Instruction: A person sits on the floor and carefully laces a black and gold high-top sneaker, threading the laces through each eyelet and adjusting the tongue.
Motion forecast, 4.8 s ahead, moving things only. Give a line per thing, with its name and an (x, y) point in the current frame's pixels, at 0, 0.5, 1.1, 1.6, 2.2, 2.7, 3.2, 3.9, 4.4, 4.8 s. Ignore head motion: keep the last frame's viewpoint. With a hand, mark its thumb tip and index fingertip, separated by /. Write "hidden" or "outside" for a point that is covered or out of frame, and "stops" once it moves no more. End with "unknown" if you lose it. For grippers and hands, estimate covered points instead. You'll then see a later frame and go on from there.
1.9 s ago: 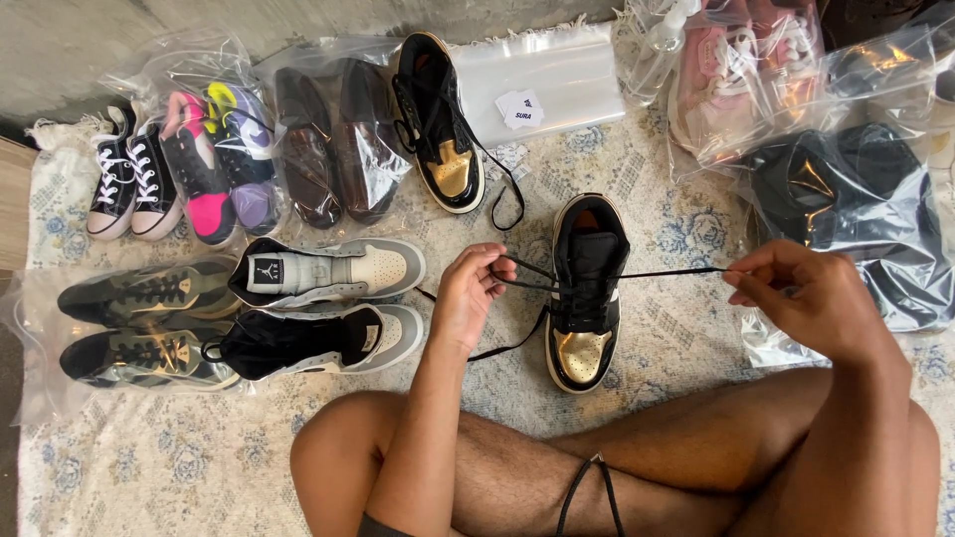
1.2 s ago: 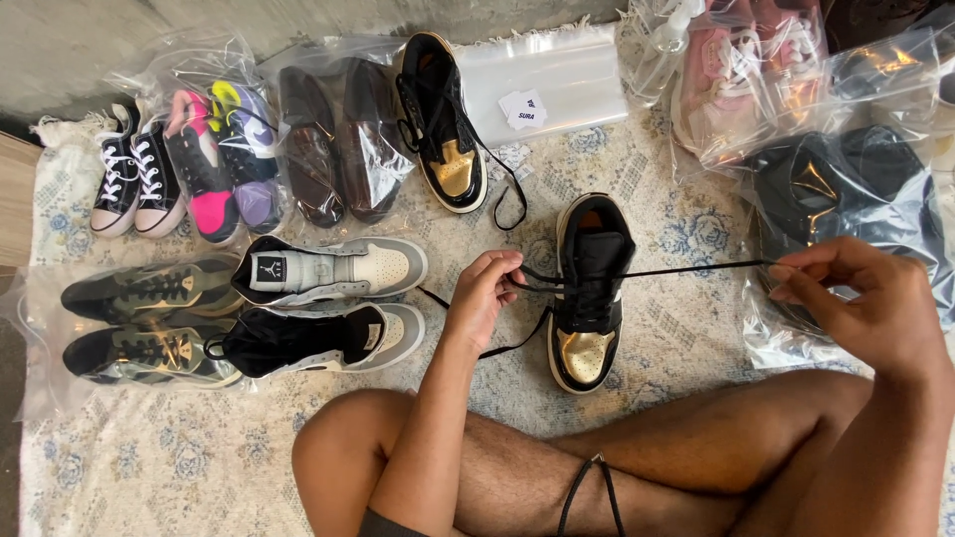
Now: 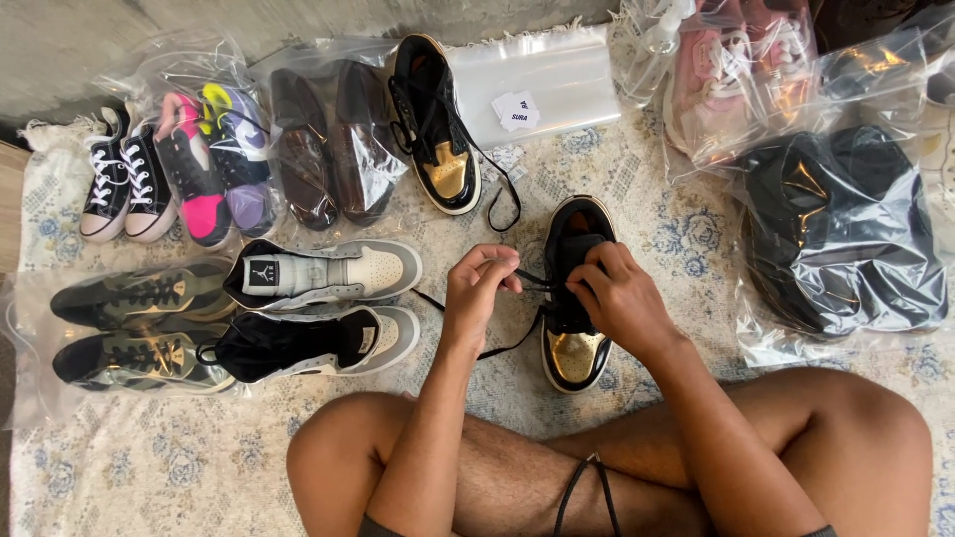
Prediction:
black shoelace: (552, 286) (559, 292) (577, 301) (583, 303) (571, 307) (585, 304) (602, 298) (568, 305) (577, 307) (577, 309)
left hand: (514, 260)/(516, 254) (520, 266)/(517, 261) (557, 272)/(524, 262) (562, 275)/(532, 266) (560, 309)/(565, 251) (551, 294)/(564, 256) (550, 306)/(566, 263) (548, 289)/(559, 254) (548, 296)/(560, 261) (539, 296)/(561, 264)
right hand: (575, 283)/(579, 281) (597, 280)/(599, 279) (609, 285)/(611, 280) (625, 288)/(612, 266) (580, 295)/(579, 294) (620, 289)/(618, 288) (687, 305)/(677, 302) (579, 292)/(581, 289) (601, 291)/(602, 292) (601, 299)/(602, 302)

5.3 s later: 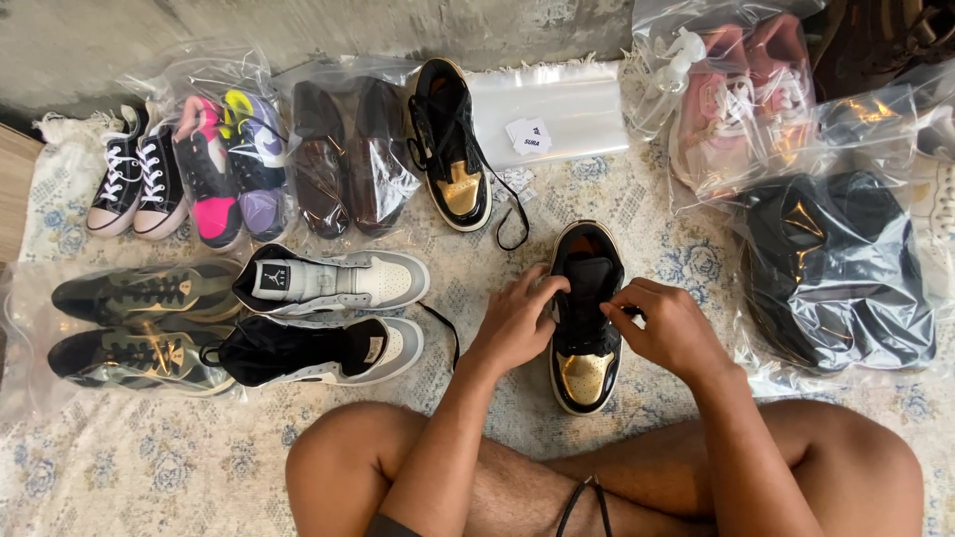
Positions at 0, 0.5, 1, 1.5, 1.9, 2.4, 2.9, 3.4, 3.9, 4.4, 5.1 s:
left hand: (544, 317)/(568, 282) (565, 303)/(563, 273) (570, 304)/(568, 254) (565, 280)/(561, 279) (565, 279)/(554, 283) (564, 271)/(550, 284) (565, 274)/(554, 283) (568, 274)/(554, 283) (574, 275)/(555, 285) (572, 276)/(552, 288) (577, 286)/(552, 287)
right hand: (610, 308)/(615, 314) (578, 272)/(583, 261) (598, 284)/(593, 280) (599, 285)/(602, 274) (600, 281)/(604, 271) (600, 277)/(602, 267) (605, 278)/(607, 271) (602, 278)/(603, 270) stops

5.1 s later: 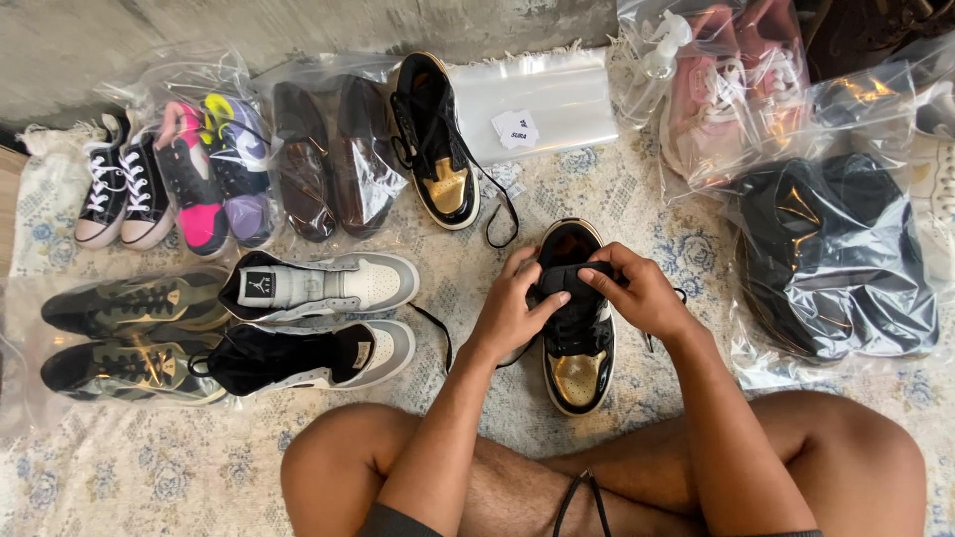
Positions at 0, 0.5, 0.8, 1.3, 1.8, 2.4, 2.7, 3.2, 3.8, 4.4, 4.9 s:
black shoelace: (573, 330) (573, 330) (590, 330) (584, 332) (555, 348) (542, 322) (543, 327) (564, 334) (560, 338) (594, 342) (594, 343)
left hand: (567, 289)/(541, 290) (560, 310)/(547, 250) (544, 309)/(540, 241) (587, 369)/(600, 362) (596, 375)/(602, 361) (495, 322)/(496, 356) (511, 314)/(498, 331) (547, 341)/(536, 350) (580, 436)/(564, 444) (573, 348)/(584, 315) (555, 364)/(558, 362)
right hand: (588, 275)/(590, 271) (598, 296)/(599, 259) (631, 348)/(640, 357) (614, 299)/(618, 343) (376, 310)/(387, 328) (462, 415)/(479, 418) (571, 369)/(567, 359) (573, 336)/(561, 338) (601, 334)/(594, 342) (668, 375)/(661, 402) (722, 314)/(719, 339)

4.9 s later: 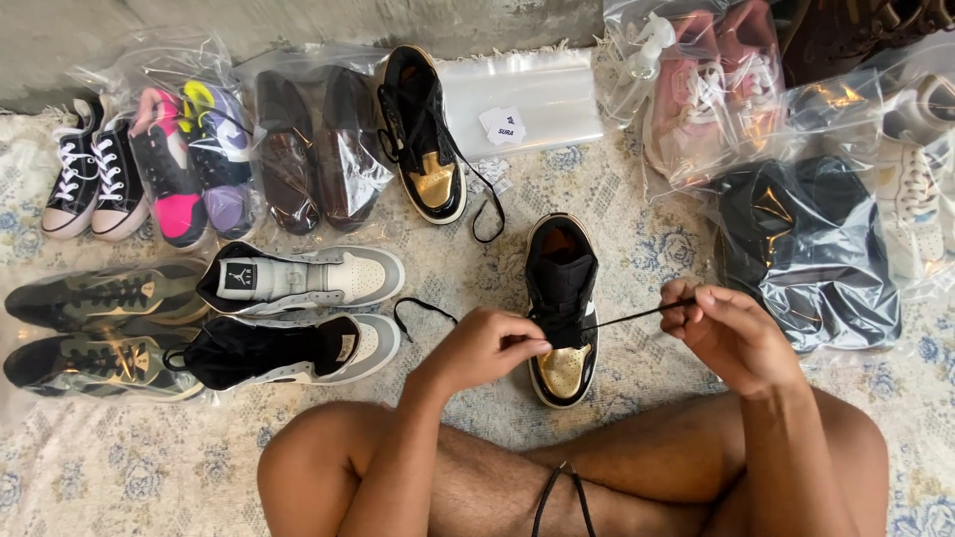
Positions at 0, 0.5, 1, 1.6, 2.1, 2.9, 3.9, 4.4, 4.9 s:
black shoelace: (582, 328) (581, 318) (585, 318) (588, 315) (561, 300) (551, 328) (557, 323) stops
left hand: (545, 349)/(548, 347) (507, 347)/(508, 345) (516, 358)/(510, 351) (515, 363)/(508, 352) (480, 315)/(476, 340) (482, 398)/(474, 381) (567, 332)/(566, 315) (537, 315)/(540, 311) (539, 313)/(535, 315)
right hand: (705, 297)/(702, 322) (772, 263)/(766, 285) (786, 260)/(776, 246) (755, 250)/(756, 249) (660, 270)/(658, 273) (624, 288)/(632, 280) (567, 321)/(561, 315) (610, 280)/(607, 265) (606, 280)/(604, 262)

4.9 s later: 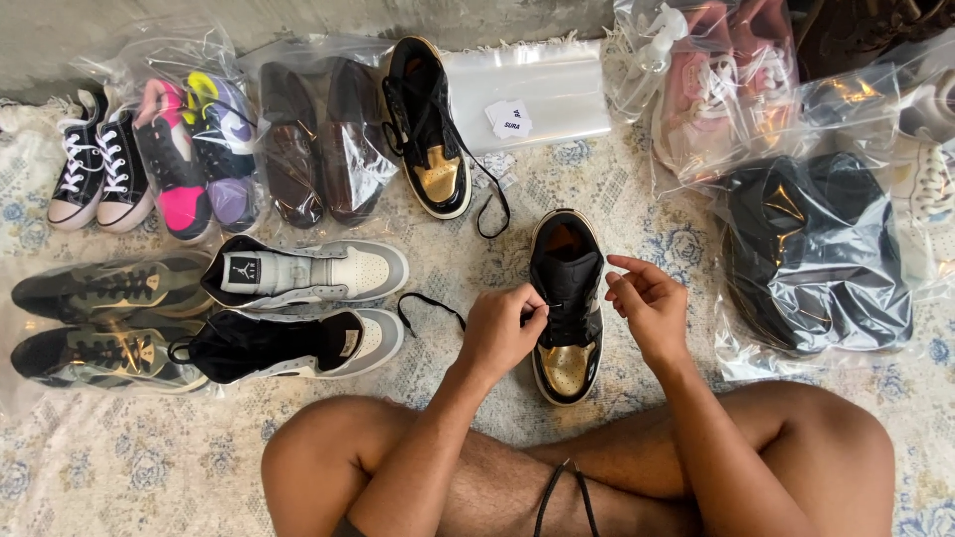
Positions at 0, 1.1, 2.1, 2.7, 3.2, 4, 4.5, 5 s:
right hand: (614, 278)/(613, 261) (593, 310)/(588, 306) (584, 315)/(594, 298) (589, 316)/(596, 311) (636, 301)/(642, 301) (592, 309)/(595, 301) (642, 301)/(638, 292) (610, 303)/(608, 305)

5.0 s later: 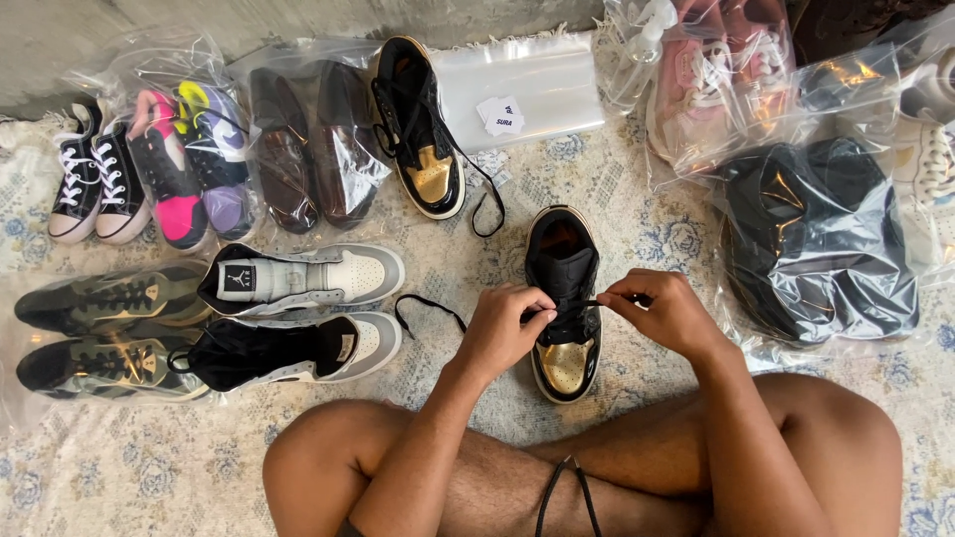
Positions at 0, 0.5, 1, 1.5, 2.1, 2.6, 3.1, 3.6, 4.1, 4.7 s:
black shoelace: (570, 309) (577, 301) (578, 303) (584, 302) (585, 301) (586, 296) (585, 294) (590, 306) (600, 357) (570, 337)
left hand: (549, 315)/(552, 312) (548, 321)/(552, 311) (546, 312)/(547, 298) (544, 304)/(543, 244) (543, 304)/(548, 245) (541, 302)/(547, 246) (542, 302)/(546, 242) (549, 311)/(571, 278) (591, 359)/(594, 359) (491, 348)/(488, 352)
right hand: (608, 300)/(606, 301) (658, 287)/(653, 289) (656, 289)/(656, 285) (678, 302)/(673, 294) (681, 284)/(679, 276) (685, 267)/(699, 266) (663, 246)/(677, 253) (676, 327)/(677, 327) (624, 354)/(624, 366) (652, 324)/(646, 341)

